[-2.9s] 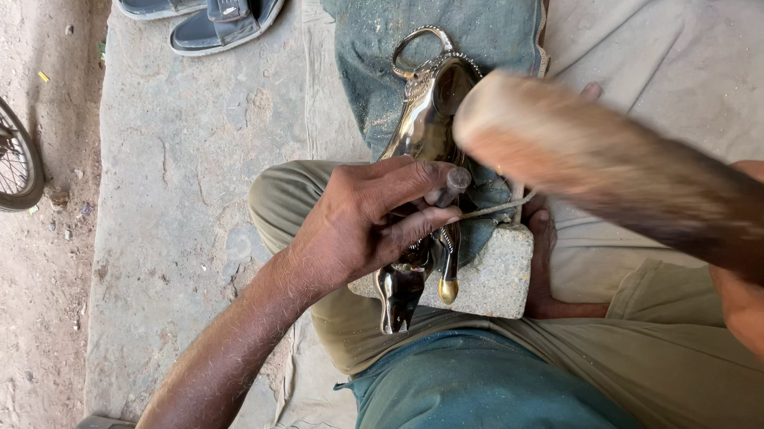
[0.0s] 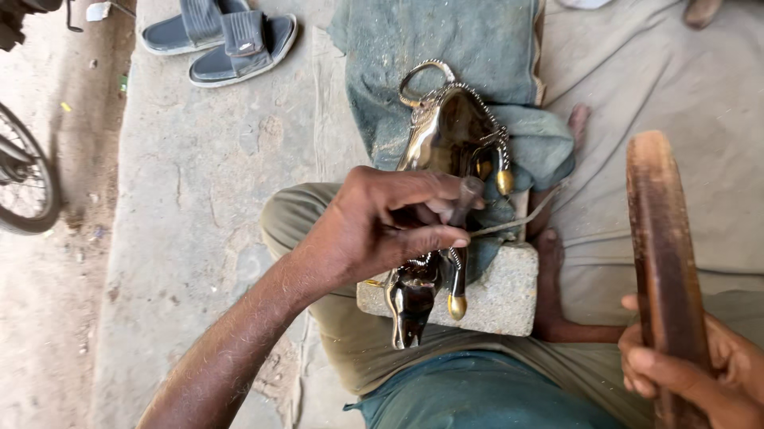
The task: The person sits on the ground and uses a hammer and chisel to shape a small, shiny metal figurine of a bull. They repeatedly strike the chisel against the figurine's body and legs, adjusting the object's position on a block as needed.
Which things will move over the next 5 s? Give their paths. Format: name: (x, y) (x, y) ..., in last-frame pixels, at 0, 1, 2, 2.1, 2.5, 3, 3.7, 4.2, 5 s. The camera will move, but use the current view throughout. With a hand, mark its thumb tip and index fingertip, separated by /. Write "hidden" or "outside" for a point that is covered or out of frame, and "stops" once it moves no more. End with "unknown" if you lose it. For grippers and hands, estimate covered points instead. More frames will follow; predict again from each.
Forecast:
wooden mallet stick: (666, 280) (681, 191) (616, 214) (701, 293) (701, 246) (694, 311) (741, 301) (688, 263) (656, 168)
metal chisel: (462, 206) (473, 221) (461, 213) (466, 219) (490, 229) (505, 243) (465, 196) (504, 249) (470, 232)
left hand: (462, 246)/(455, 213) (467, 253)/(485, 204) (457, 246)/(469, 199) (458, 250)/(470, 202) (484, 253)/(510, 216) (481, 259)/(532, 234) (465, 235)/(488, 186) (502, 273)/(512, 235) (470, 263)/(467, 221)
right hand: (645, 355)/(643, 310) (610, 350)/(637, 306) (615, 332)/(634, 282) (613, 331)/(632, 282) (625, 357)/(645, 316) (648, 381)/(693, 353) (639, 354)/(658, 329) (640, 351)/(663, 296) (678, 292)/(683, 268)

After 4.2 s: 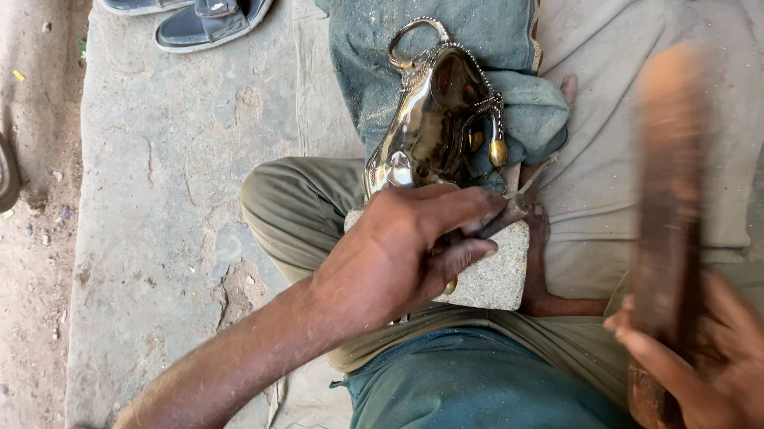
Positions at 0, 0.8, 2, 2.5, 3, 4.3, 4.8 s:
wooden mallet stick: (668, 238) (639, 147) (576, 204) (652, 165) (707, 166) (730, 227) (705, 201)
metal chisel: (495, 223) (460, 206) (465, 214) (474, 206) (488, 212) (480, 212) (489, 209)
left hand: (493, 247)/(504, 208) (459, 239)/(458, 195) (465, 239)/(466, 200) (466, 243)/(474, 191) (471, 246)/(481, 199) (471, 244)/(476, 201) (474, 246)/(484, 201)
right hand: (620, 324)/(643, 271) (654, 269)/(660, 245) (648, 241)/(656, 222) (632, 236)/(657, 234) (664, 271)/(665, 245) (688, 229)/(707, 209) (664, 271)/(675, 238)

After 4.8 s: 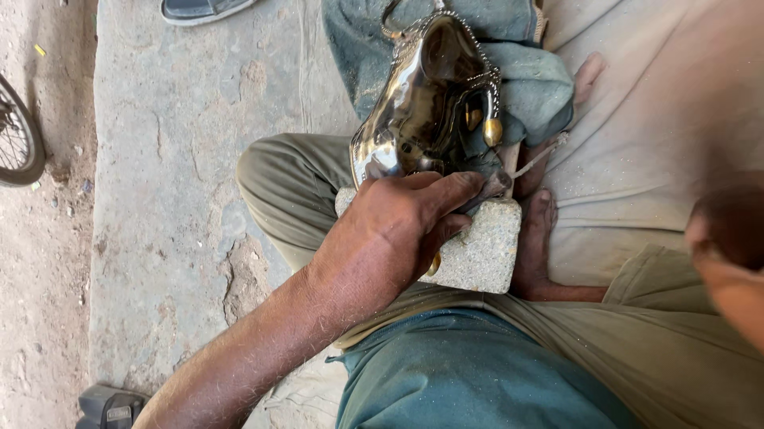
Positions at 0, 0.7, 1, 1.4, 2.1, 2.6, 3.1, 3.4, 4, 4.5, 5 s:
wooden mallet stick: (731, 191) (644, 168) (739, 142) (753, 216) (741, 285) (704, 219) (600, 273) (583, 259) (636, 247) (653, 259) (614, 299)
metal chisel: (483, 192) (475, 193) (481, 204) (480, 201) (482, 205) (283, 169) hidden hidden hidden (303, 259) (354, 144)
left hand: (467, 229)/(479, 183) (466, 229)/(475, 186) (469, 237)/(479, 199) (468, 233)/(474, 196) (467, 241)/(477, 204) (339, 199)/(312, 168) (386, 341)/(370, 315) (381, 356)/(367, 332) (366, 354)/(352, 343) (391, 202)/(376, 198) (375, 148)/(378, 133)
right hand: (679, 263)/(694, 229) (686, 238)/(680, 209) (686, 252)/(691, 219) (694, 246)/(705, 219) (698, 274)/(709, 230) (607, 276)/(631, 235) (570, 286)/(573, 255) (546, 274)/(559, 242) (571, 287)/(604, 250) (554, 315)/(591, 275) (526, 350)/(561, 323)

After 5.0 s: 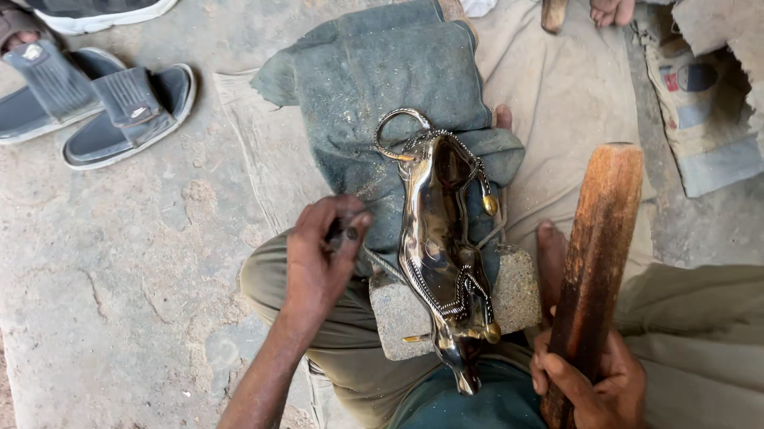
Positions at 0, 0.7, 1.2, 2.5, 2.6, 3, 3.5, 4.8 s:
wooden mallet stick: (593, 280) (594, 210) (639, 289) (572, 234) (568, 240) (541, 257) (553, 244) (620, 166)
metal chisel: (338, 229) (450, 220) (524, 271) (450, 257) (450, 253) (456, 254) (463, 256) (466, 252)
left hand: (358, 226)/(356, 212) (472, 253)/(466, 230) (515, 301)/(543, 263) (466, 279)/(447, 250) (464, 277)/(449, 245) (469, 283)/(466, 252) (475, 277)/(471, 247) (478, 278)/(464, 255)
right hand: (553, 350)/(562, 314) (583, 289)/(562, 259) (619, 375)/(629, 339) (592, 294)/(594, 257) (592, 286)/(593, 246) (596, 280)/(594, 243) (602, 273)/(594, 245) (612, 267)/(611, 255)

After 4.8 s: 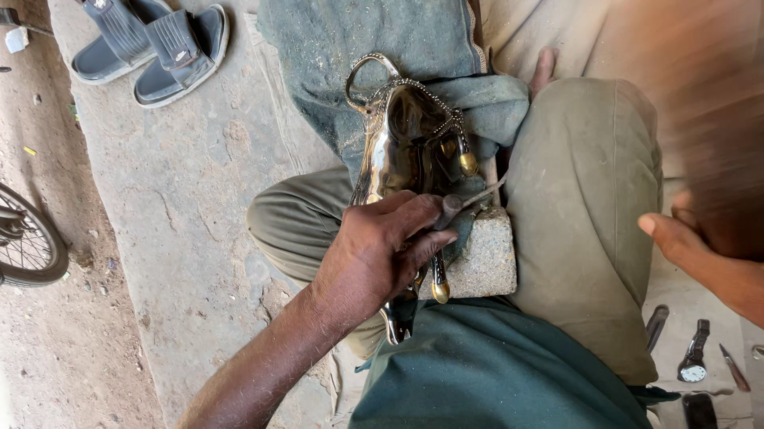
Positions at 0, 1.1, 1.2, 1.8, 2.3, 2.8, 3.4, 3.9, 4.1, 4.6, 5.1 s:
wooden mallet stick: (704, 125) (662, 144) (605, 212) (603, 216) (690, 278) (660, 291) (698, 281) (647, 280) (666, 282) (743, 280) (647, 276)
metal chisel: (443, 214) (458, 215) (459, 216) (455, 219) (492, 222) (501, 233) (506, 235) (504, 228) (505, 231) (505, 226) (504, 222)
left hand: (452, 242)/(440, 218) (458, 244)/(453, 218) (459, 244)/(453, 220) (463, 248)/(455, 227) (476, 229)/(510, 209) (481, 238)/(527, 222) (484, 242)/(533, 223) (489, 228)/(531, 216) (489, 237)/(533, 221) (482, 244)/(535, 212) (477, 241)/(524, 209)
right hand: (658, 249)/(661, 235) (646, 258)/(659, 234) (647, 262)/(661, 237) (658, 265)/(673, 249) (613, 362)/(624, 324) (617, 359)/(648, 321) (631, 359)/(650, 336) (627, 344)/(659, 313) (637, 339)/(666, 322) (635, 330)/(664, 323) (654, 345)/(678, 324)

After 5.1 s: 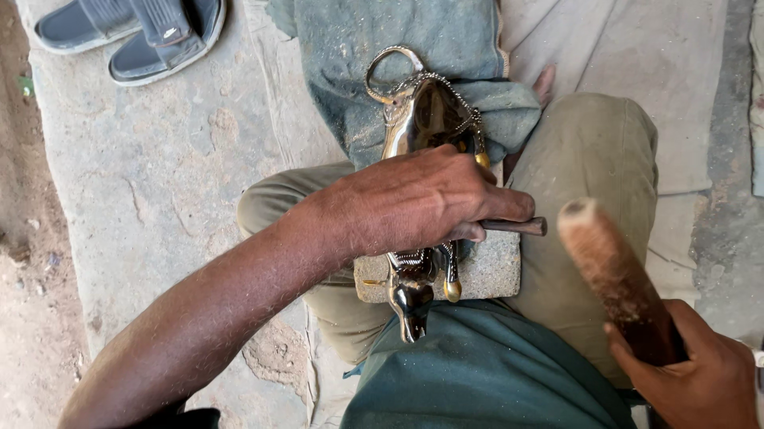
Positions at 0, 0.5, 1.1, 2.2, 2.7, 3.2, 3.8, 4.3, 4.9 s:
wooden mallet stick: (621, 286) (697, 284) (670, 230) (539, 203) (547, 199) (548, 202) (673, 148) (627, 164) (564, 197)
metal chisel: (510, 225) (503, 230) (442, 185) (427, 194) (440, 201) stops
left hand: (483, 243)/(529, 214) (477, 244)/(523, 222) (455, 218)/(443, 187) (437, 214)/(432, 186) (447, 220)/(449, 189) (442, 222)/(441, 196) (446, 220)/(443, 201) stops
right hand: (627, 351)/(648, 331) (660, 342)/(663, 326) (629, 304)/(643, 278) (637, 257)/(612, 204) (620, 233)/(620, 195) (634, 249)/(621, 196) (635, 246)/(635, 190) (644, 243)/(627, 191) (640, 236)/(632, 189)

